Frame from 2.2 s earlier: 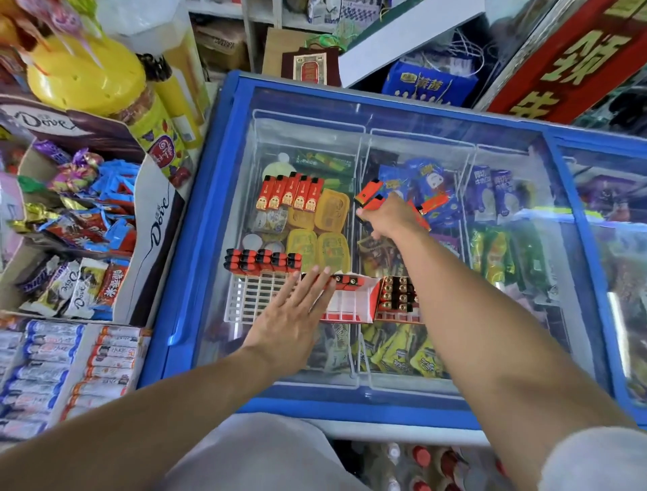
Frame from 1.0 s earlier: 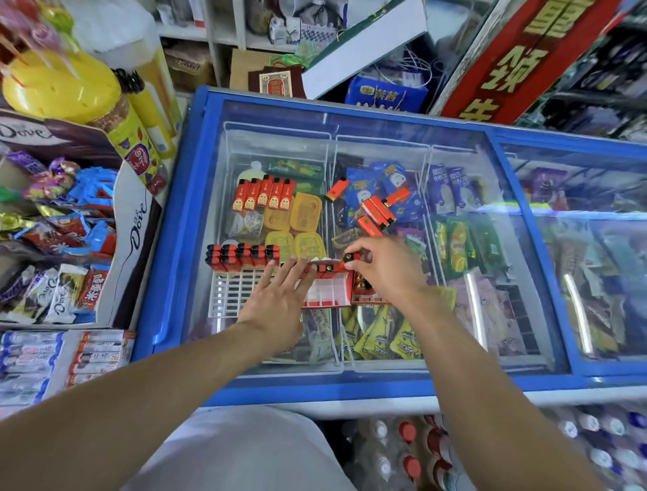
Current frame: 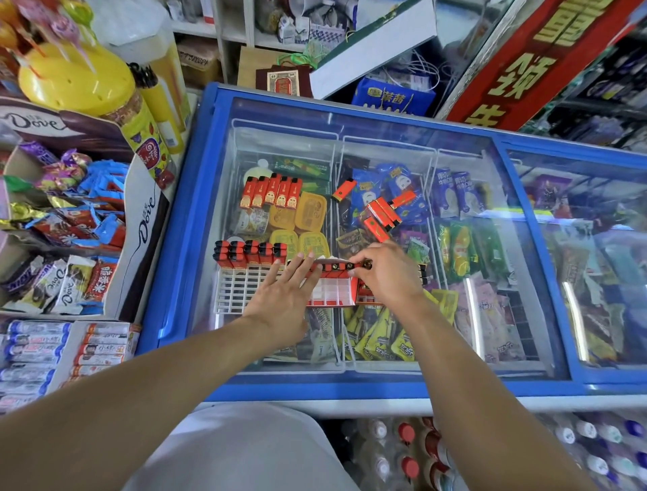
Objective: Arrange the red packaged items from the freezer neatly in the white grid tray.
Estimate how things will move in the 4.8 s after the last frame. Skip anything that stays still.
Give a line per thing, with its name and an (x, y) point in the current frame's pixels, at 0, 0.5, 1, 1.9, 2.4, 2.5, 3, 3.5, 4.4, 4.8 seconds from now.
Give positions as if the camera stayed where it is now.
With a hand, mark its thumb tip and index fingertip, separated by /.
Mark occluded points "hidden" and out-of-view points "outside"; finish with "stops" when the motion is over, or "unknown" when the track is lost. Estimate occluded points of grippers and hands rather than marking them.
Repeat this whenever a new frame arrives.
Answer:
red lighter with black top: (362, 266) (349, 267) stops
red lighter with black top: (344, 189) (344, 189) (342, 190) (301, 274) (300, 277) (297, 273) stops
red lighter with cartoon face: (293, 192) (293, 192) (293, 192) (293, 192) (293, 192) (293, 192) (293, 192) (298, 198) (256, 261) (255, 259)
left hand: (306, 315)/(318, 259) (299, 331)/(314, 289) (276, 345)/(295, 304) (264, 355)/(285, 308) (258, 361)/(269, 304) (257, 360)/(269, 303) (246, 332)/(252, 289) (242, 342)/(246, 290) (239, 355)/(247, 293) (236, 327)/(243, 303)
right hand: (349, 271)/(351, 261) (347, 207)/(347, 192) (328, 194)/(351, 188) (298, 279)/(301, 266) (300, 285)/(302, 270) (299, 283)/(303, 272) (286, 208)/(294, 196) (292, 212)/(300, 182) (254, 264)/(253, 254) (246, 264)/(252, 255)

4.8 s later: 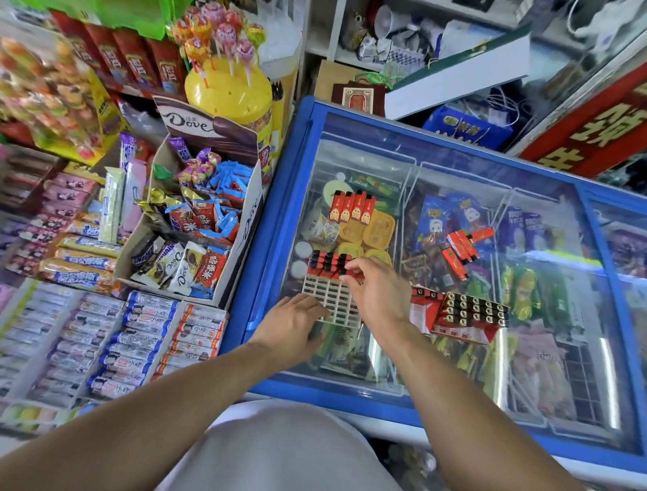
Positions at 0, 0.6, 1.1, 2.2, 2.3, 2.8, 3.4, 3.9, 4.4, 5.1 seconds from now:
red lighter with cartoon face: (347, 272) (350, 272) (356, 265) (366, 270) (366, 270) hidden hidden hidden hidden hidden
red lighter with cartoon face: (368, 210) (368, 210) (368, 210) (390, 222) (388, 236) (360, 269) (360, 271) (347, 265) hidden hidden
red lighter with cartoon face: (358, 206) (358, 206) (358, 206) (358, 206) (358, 206) (358, 206) (358, 206) (358, 206) (358, 206) (371, 220)
left hand: (320, 334)/(327, 311) (337, 285)/(342, 236) (336, 278)/(343, 256) (332, 284)/(339, 240) (327, 291)/(331, 240) (311, 318)/(319, 265) (311, 317)/(320, 262) (309, 318)/(321, 266) (333, 314)/(347, 264) (346, 283)/(355, 235)
right hand: (341, 276)/(347, 268) (354, 275)/(350, 270) (356, 249)/(354, 247) (396, 210)/(400, 202) (393, 226)/(396, 220) (359, 272)/(361, 261) (354, 276)/(359, 263) (330, 276)/(335, 238) (351, 237)/(360, 190) (360, 227)/(378, 206)

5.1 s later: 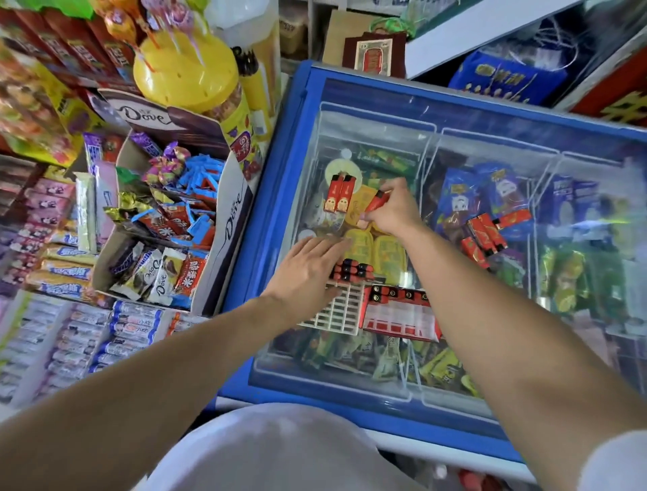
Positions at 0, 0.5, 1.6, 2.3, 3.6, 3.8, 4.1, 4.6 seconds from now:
red lighter with cartoon face: (374, 208) (382, 261) (355, 281) (345, 284) (346, 281) (346, 281) (346, 281) hidden
red lighter with cartoon face: (345, 194) (345, 194) (345, 194) (345, 194) (345, 200) (350, 206) (364, 194) (316, 291)
red lighter with cartoon face: (333, 193) (333, 193) (333, 193) (333, 193) (336, 203) (342, 210) (343, 206) (294, 296)
left hand: (338, 288)/(347, 233) (340, 282)/(351, 257) (334, 284)/(334, 258) (317, 286)/(324, 256) (296, 331)/(282, 273) (298, 331)/(284, 272) (305, 325)/(290, 265) (289, 309)/(291, 287)
right hand: (360, 217)/(381, 191) (377, 262)/(381, 250) (346, 290)/(357, 274) (331, 297)/(342, 251) (352, 216)/(352, 189) (356, 226)/(354, 205) (337, 205)/(348, 197) (299, 304)/(314, 315)

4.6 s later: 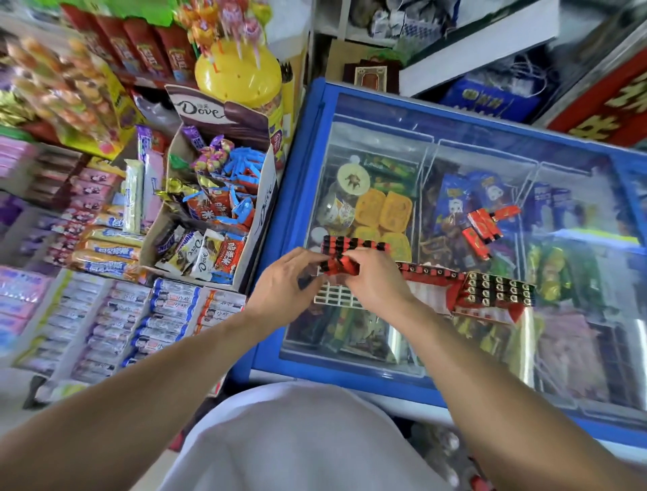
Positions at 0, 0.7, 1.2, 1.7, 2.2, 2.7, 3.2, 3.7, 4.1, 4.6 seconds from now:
red lighter with cartoon face: (348, 264) (367, 271) (360, 264) (347, 263) (354, 263) hidden hidden hidden hidden hidden
red lighter with gold top: (476, 243) (476, 243) (476, 243) (476, 243) (476, 243) (476, 243) (472, 242) (462, 234) (449, 258) (487, 286)
left hand: (325, 279)/(327, 259) (318, 263)/(324, 250) (320, 265)/(322, 249) (319, 260)/(320, 252) (325, 282)/(331, 234) (349, 301)/(367, 247) (357, 309)/(377, 252) (363, 310)/(378, 250) (367, 312)/(380, 250) (384, 310)/(410, 260)
right hand: (333, 276)/(350, 281) (358, 276)/(366, 269) (357, 266)/(358, 257) (348, 265)/(348, 254) (355, 263)/(353, 260) (419, 265)/(418, 262) (488, 253)/(492, 254) (476, 247)/(485, 249) (459, 265)/(468, 260) (502, 281)/(508, 273)

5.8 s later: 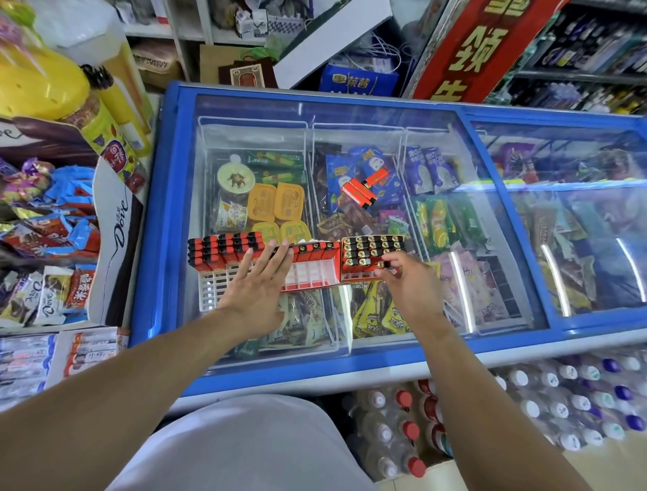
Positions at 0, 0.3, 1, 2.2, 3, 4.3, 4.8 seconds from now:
red lighter with gold top: (357, 194) (357, 194) (357, 194) (396, 200) (393, 264) stops
left hand: (281, 308)/(287, 247) (282, 308)/(288, 248) (282, 309)/(287, 250) (282, 310)/(284, 249) (279, 313)/(287, 249) (282, 313)/(287, 250) (299, 301)/(310, 249)
right hand: (377, 269)/(385, 256) (378, 267)/(385, 256) (380, 245)/(377, 242) (397, 200)/(403, 200) (388, 263)/(395, 256) (399, 266)/(398, 251) (396, 261)/(398, 255)

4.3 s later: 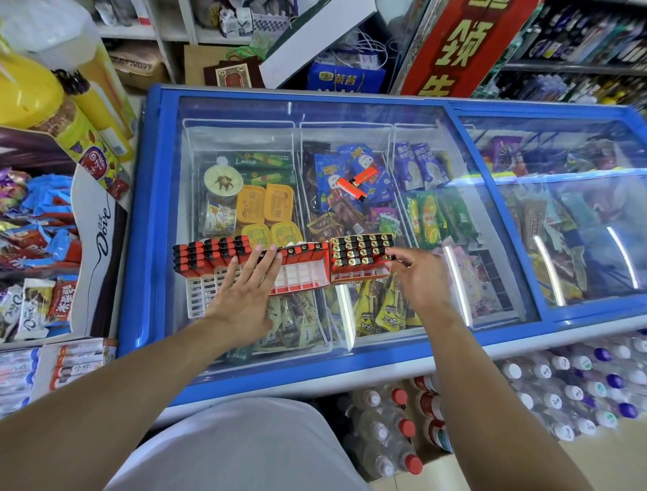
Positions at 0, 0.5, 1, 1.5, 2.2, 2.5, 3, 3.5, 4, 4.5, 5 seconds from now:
red lighter with gold top: (351, 188) (351, 188) (353, 186) (360, 189) (410, 257) (398, 261) (395, 251) hidden hidden hidden hidden
red lighter with gold top: (364, 176) (364, 176) (364, 176) (364, 176) (364, 176) (364, 176) (364, 176) (363, 174) (379, 187) (352, 275) (346, 271)
left hand: (272, 317)/(275, 253) (288, 304)/(298, 251) (329, 299)/(347, 255) (325, 303)/(345, 256) (326, 308)/(349, 257) (321, 306)/(347, 258) (324, 306)/(347, 257) (283, 290)/(290, 240) (283, 301)/(289, 243) (279, 295)/(286, 247) (266, 344)/(281, 299)
right hand: (389, 264)/(388, 250) (386, 260)/(387, 254) (362, 199)/(367, 188) (358, 198)/(367, 194) (413, 260)/(418, 251) (393, 267)/(393, 257) (401, 245)/(397, 236) (366, 199)/(351, 168) (373, 189)/(376, 188) (357, 277)/(358, 266) (354, 272)/(357, 262)

